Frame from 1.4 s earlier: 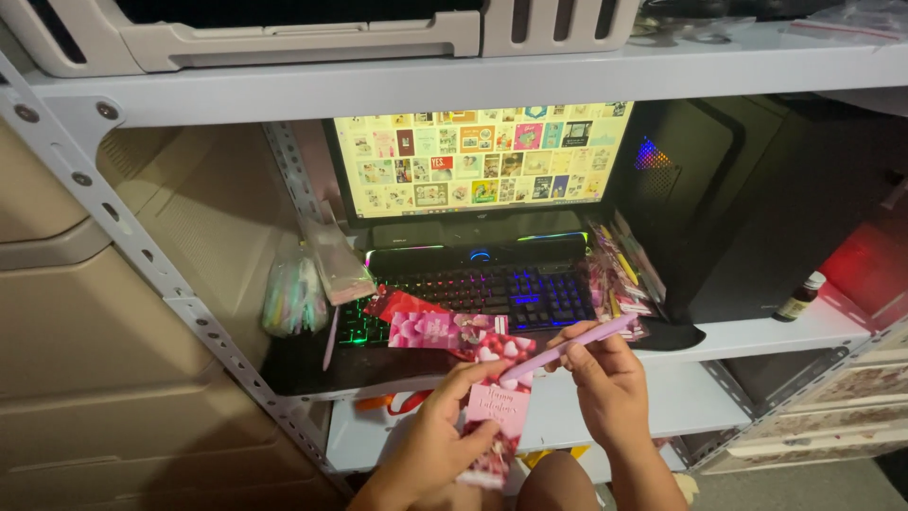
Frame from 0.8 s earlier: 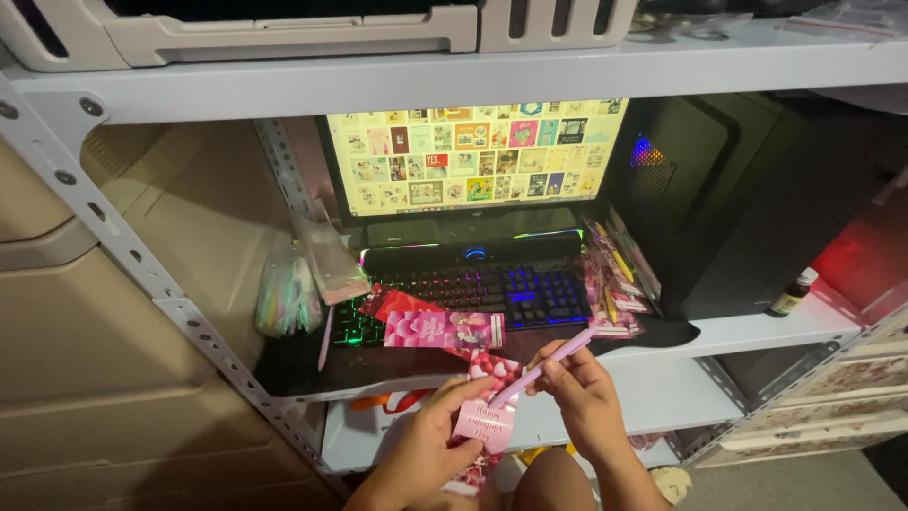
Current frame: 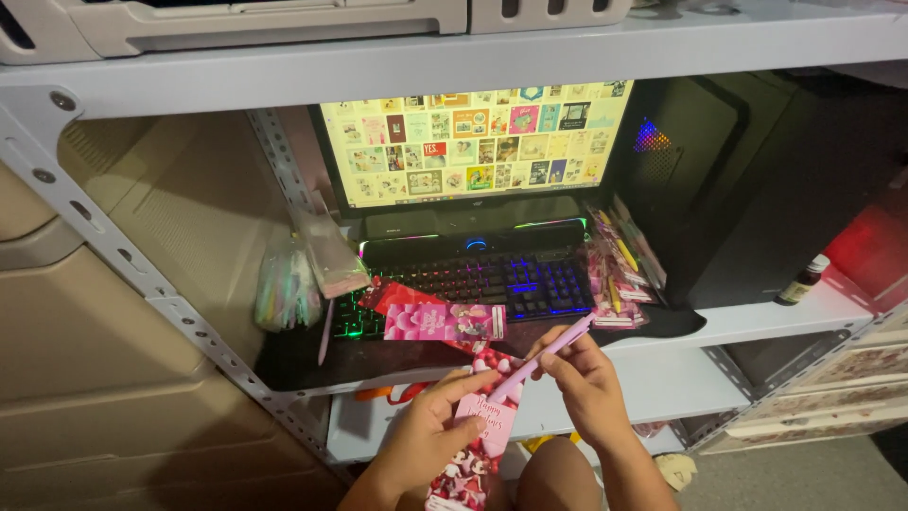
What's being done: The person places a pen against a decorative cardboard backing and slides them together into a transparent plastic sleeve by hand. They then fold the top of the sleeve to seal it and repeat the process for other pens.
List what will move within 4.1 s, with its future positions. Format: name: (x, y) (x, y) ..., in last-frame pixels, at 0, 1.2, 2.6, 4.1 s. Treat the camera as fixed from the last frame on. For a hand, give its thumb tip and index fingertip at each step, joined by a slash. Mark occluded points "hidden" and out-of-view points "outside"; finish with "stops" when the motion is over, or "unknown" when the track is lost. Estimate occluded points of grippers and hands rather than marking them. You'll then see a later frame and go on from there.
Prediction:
light purple pen: (541, 359) (532, 368) (534, 373) (512, 404)
Valentine's card with red and pink hearts: (481, 427) (486, 431) (495, 425) (499, 434)
left hand: (479, 429)/(498, 377) (487, 429)/(506, 380) (488, 446)/(513, 366) (479, 456)/(509, 366)
right hand: (548, 362)/(543, 343) (538, 370)/(541, 337) (554, 346)/(540, 344) (539, 347)/(519, 342)

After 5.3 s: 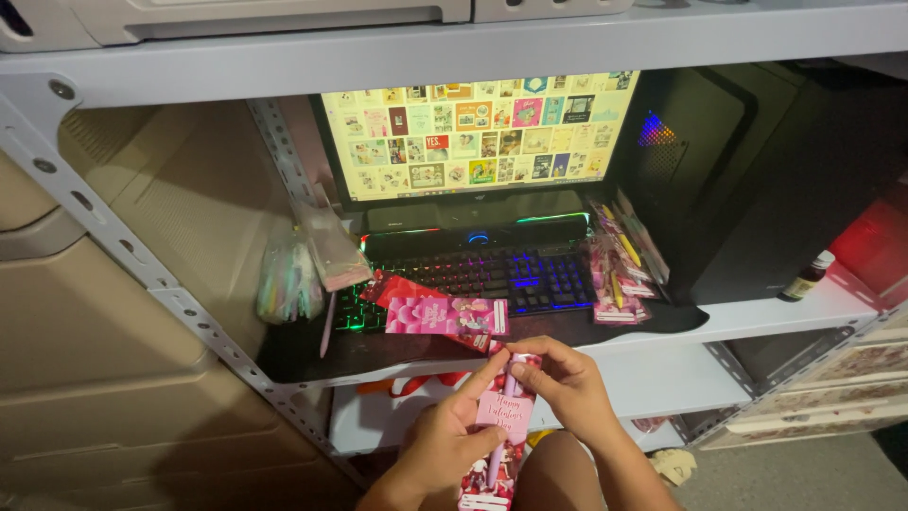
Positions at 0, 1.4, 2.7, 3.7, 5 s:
light purple pen: (502, 423) (521, 409) (519, 377) (524, 373) (589, 317)
Valentine's card with red and pink hearts: (501, 424) (521, 414) (516, 383) (523, 380) (579, 323)
clear plastic sleeve: hidden (329, 251) (445, 369) (479, 429) (483, 418)
left hand: (498, 437)/(505, 354) (335, 280)/(340, 278) (435, 382)/(440, 334) (415, 430)/(491, 412) (496, 397)/(482, 390)
right hand: (517, 373)/(509, 354) (517, 420)/(509, 393) (515, 395)/(508, 368) (522, 388)/(512, 363) (594, 320)/(581, 315)

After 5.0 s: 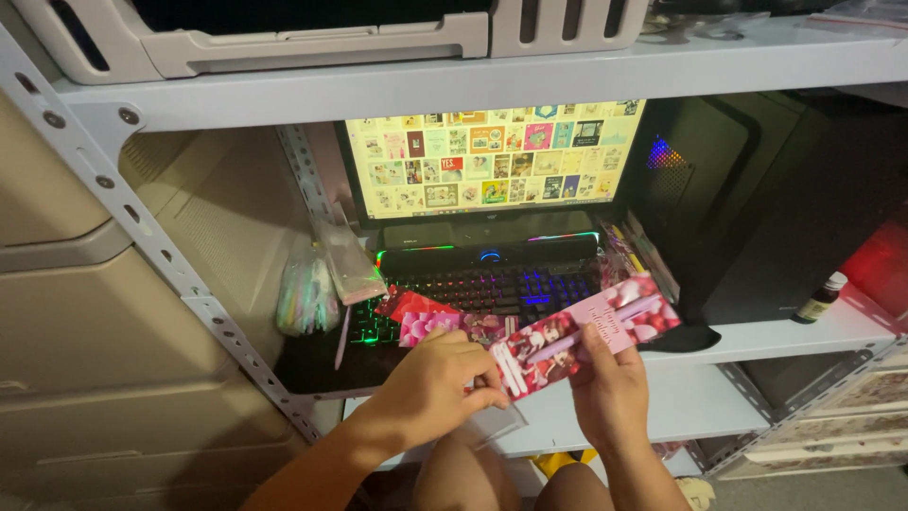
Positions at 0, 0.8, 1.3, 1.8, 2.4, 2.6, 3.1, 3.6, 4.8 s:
light purple pen: (593, 329) (573, 342) (548, 347) (526, 368) (499, 415) (490, 426) (499, 397) (500, 412) (497, 429)
Valentine's card with red and pink hearts: (583, 335) (567, 349) (540, 362) (520, 373) (497, 422) (489, 432) (496, 399) (499, 418) (497, 432)
clear plastic sleeve: (491, 422) (491, 432) (479, 446) (475, 457) (481, 455) (479, 458) (489, 428) (499, 445) (498, 423)
left hand: (504, 402)/(490, 394) (511, 413)/(485, 401) (514, 413)/(486, 400) (513, 409)/(493, 397) (509, 401)/(497, 392) (506, 395)/(494, 381) (507, 392)/(489, 376) (505, 389)/(492, 376) (513, 365)/(498, 357)
right hand: (598, 332)/(585, 328) (578, 347)/(565, 339) (546, 357)/(536, 348) (528, 379)/(518, 370) (527, 363)/(509, 331) (529, 365)/(499, 338) (521, 388)/(520, 364) (525, 380)/(528, 372) (545, 370)/(541, 362)

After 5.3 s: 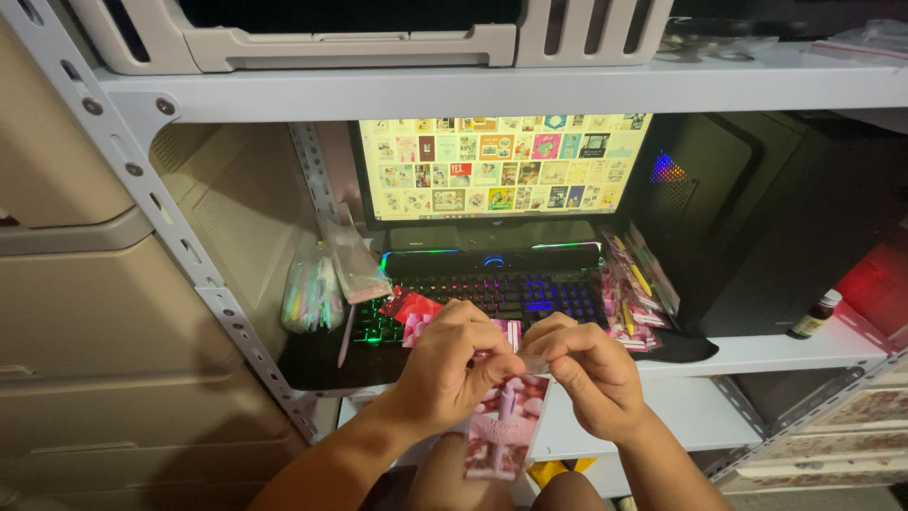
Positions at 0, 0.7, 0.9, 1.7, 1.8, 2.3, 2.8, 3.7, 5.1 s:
light purple pen: (505, 427) (503, 419) (498, 424) (513, 383) (519, 364) (502, 379) (513, 431) (528, 429) hidden
Valentine's card with red and pink hearts: (505, 430) (503, 419) (498, 425) (513, 384) (521, 366) (500, 381) (513, 433) (528, 430) (539, 439)
clear plastic sleeve: (506, 420) (507, 399) (502, 405) (515, 370) (521, 357) (508, 363) (515, 415) (526, 416) (540, 431)
left hand: (523, 366)/(507, 353) (518, 320)/(507, 327) (519, 308)/(510, 318) (517, 302)/(509, 304) (514, 309)/(491, 276) (500, 338)/(503, 333) (502, 365)/(515, 376) (483, 346)/(514, 359) (531, 392)/(530, 387)
right hand: (551, 367)/(547, 359) (562, 317)/(548, 324) (555, 312)/(541, 322) (532, 324)/(541, 313) (535, 315)/(544, 306) (545, 353)/(564, 297) (536, 379)/(546, 340) (542, 389)/(539, 378) (539, 396)/(543, 397)

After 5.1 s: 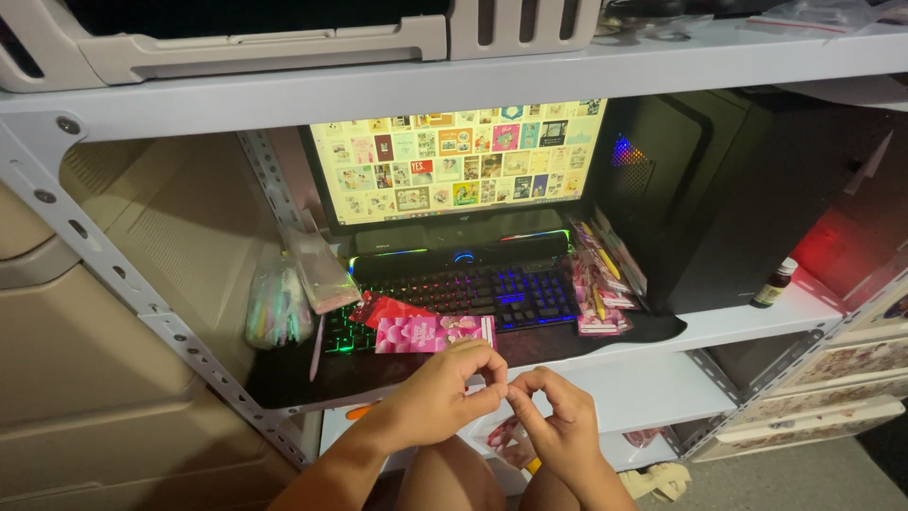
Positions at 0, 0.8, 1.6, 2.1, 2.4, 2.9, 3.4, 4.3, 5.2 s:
Valentine's card with red and pink hearts: (511, 441) (511, 439) (511, 434) (514, 445) (509, 443) (513, 437) (501, 445) (485, 444) (505, 438)
clear plastic sleeve: (511, 433) (511, 432) (511, 427) (514, 435) (510, 434) (513, 432) (501, 431) (487, 433) (507, 432)
left hand: (499, 395)/(497, 389) (505, 395)/(499, 393) (498, 379)/(510, 385) (512, 400)/(509, 390) (514, 406)/(509, 394) (518, 408)/(515, 390) (477, 391)/(478, 365) (485, 396)/(485, 384) (498, 423)/(492, 402)
right hand: (510, 396)/(513, 398) (509, 397)/(515, 396) (513, 393)/(515, 391) (514, 399)/(517, 392) (516, 404)/(516, 393) (517, 400)/(526, 394) (519, 392)/(529, 362) (508, 397)/(511, 383) (506, 415)/(508, 408)

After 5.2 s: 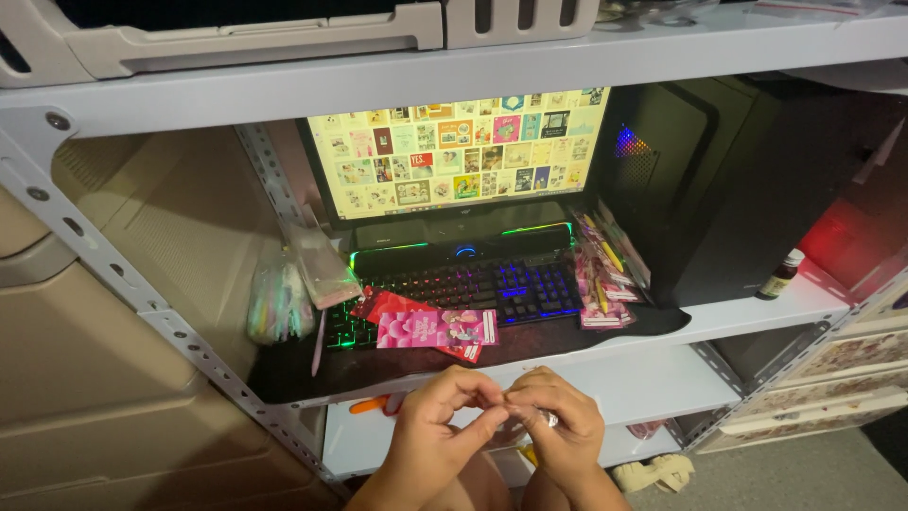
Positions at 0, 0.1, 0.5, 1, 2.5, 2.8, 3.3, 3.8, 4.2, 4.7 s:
Valentine's card with red and pink hearts: (508, 433) (510, 435) (512, 433) (516, 434) (519, 429) (524, 444) (523, 443) (537, 412) (512, 432) (511, 430)
clear plastic sleeve: (509, 427) (511, 430) (514, 426) (518, 427) (518, 420) (523, 435) (523, 435) (536, 403) (512, 422) (513, 420)
left hand: (501, 419)/(494, 397) (500, 422)/(501, 401) (498, 428)/(500, 412) (500, 427)/(494, 420) (485, 424)/(491, 394) (501, 419)/(503, 406) (492, 421)/(494, 406) (447, 504)/(446, 503) (443, 423)/(450, 394) (464, 418)/(479, 381)
right hand: (509, 410)/(511, 403) (508, 411)/(513, 403) (509, 415)/(521, 397) (509, 418)/(517, 399) (524, 398)/(546, 375) (519, 408)/(542, 387) (513, 414)/(532, 401) (534, 381)/(561, 360) (522, 381)/(547, 344) (526, 379)/(550, 341)

